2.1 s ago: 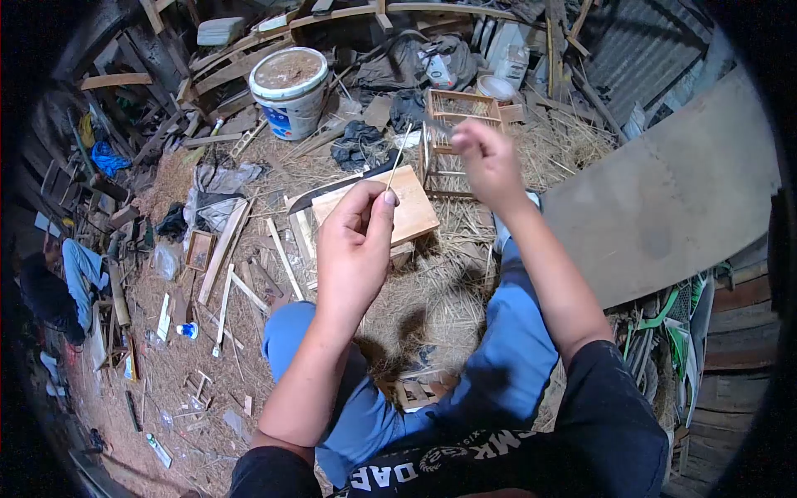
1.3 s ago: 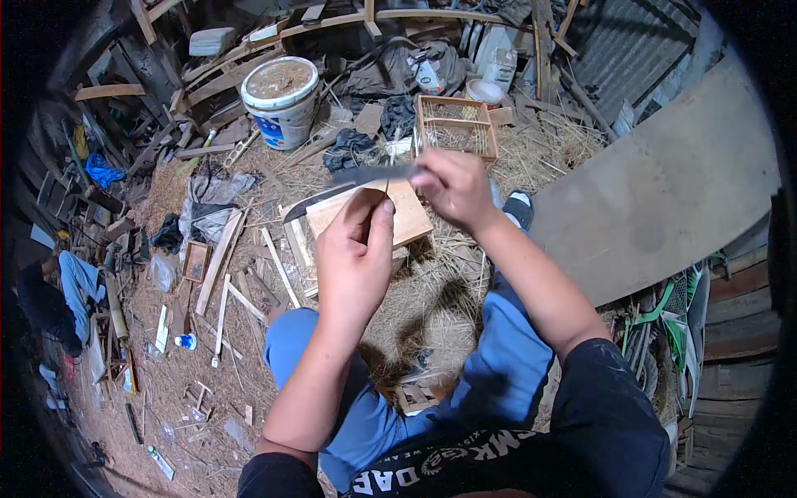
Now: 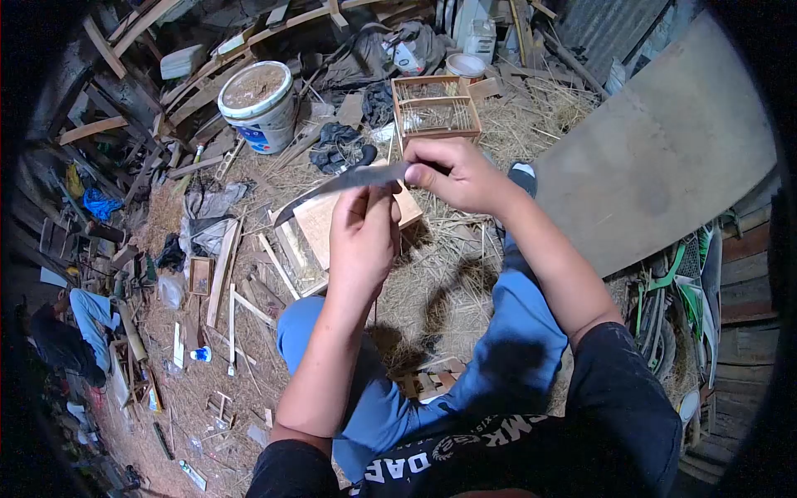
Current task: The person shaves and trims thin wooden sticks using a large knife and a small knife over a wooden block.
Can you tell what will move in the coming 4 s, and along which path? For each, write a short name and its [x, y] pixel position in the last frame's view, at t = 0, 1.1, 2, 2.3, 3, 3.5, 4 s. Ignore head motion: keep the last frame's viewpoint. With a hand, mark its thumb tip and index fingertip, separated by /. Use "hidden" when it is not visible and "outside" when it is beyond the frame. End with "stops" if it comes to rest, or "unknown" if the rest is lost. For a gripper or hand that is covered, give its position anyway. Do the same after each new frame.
small knife with black handle: [380, 174] [373, 181] [423, 114] [362, 191] [367, 154] [349, 185] [369, 179]
thin wooden stick: [385, 212] [362, 214] [371, 187] [373, 217] [357, 182] [355, 211] [372, 209]
left hand: [385, 181]/[398, 191] [362, 188]/[376, 195] [365, 184]/[383, 201] [368, 188]/[382, 203] [352, 182]/[367, 194] [350, 191]/[364, 201] [371, 189]/[381, 201]
right hand: [407, 173]/[413, 172] [395, 175]/[411, 164] [442, 115]/[448, 125] [393, 193]/[416, 178] [395, 161]/[417, 156] [374, 196]/[395, 179] [391, 189]/[410, 172]

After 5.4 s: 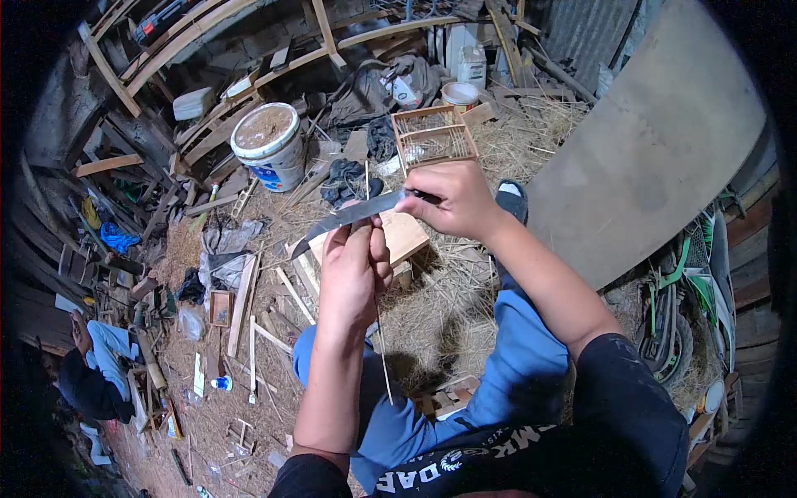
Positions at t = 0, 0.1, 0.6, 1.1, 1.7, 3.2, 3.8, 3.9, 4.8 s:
small knife with black handle: [374, 205] [387, 161] [368, 215] [369, 197] [349, 212] [404, 165] [367, 224] [365, 223] [376, 190]
thin wooden stick: [371, 227] [368, 206] [364, 236] [348, 221] [345, 230] [385, 213] [375, 206] [373, 206] [372, 213]
left hand: [372, 215]/[376, 223] [364, 210]/[375, 222] [361, 223]/[367, 229] [344, 226]/[359, 236] [343, 222]/[355, 227] [380, 225]/[392, 229] [373, 229]/[376, 220] stops
right hand: [399, 206]/[416, 193] [405, 185]/[420, 176] [388, 219]/[410, 204] [389, 205]/[411, 191] [368, 216]/[387, 205] [415, 161]/[421, 165] [386, 231]/[406, 209] [388, 223]/[406, 206] [393, 192]/[413, 186]

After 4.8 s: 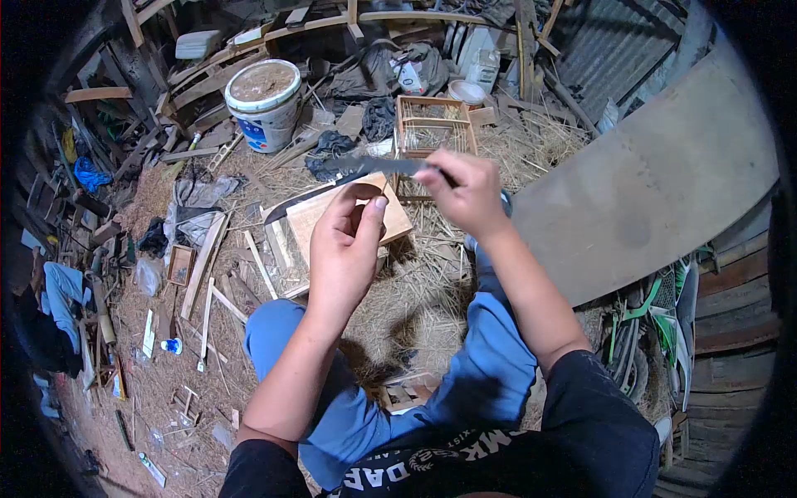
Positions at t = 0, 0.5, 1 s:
small knife with black handle: [391, 166] [391, 159] [391, 109]
thin wooden stick: [384, 189] [380, 187] [353, 180]
left hand: [381, 202]/[383, 202] [379, 201]/[380, 201] [350, 194]/[351, 198]
right hand: [412, 171]/[429, 170] [417, 163]/[427, 169] [398, 136]/[396, 158]

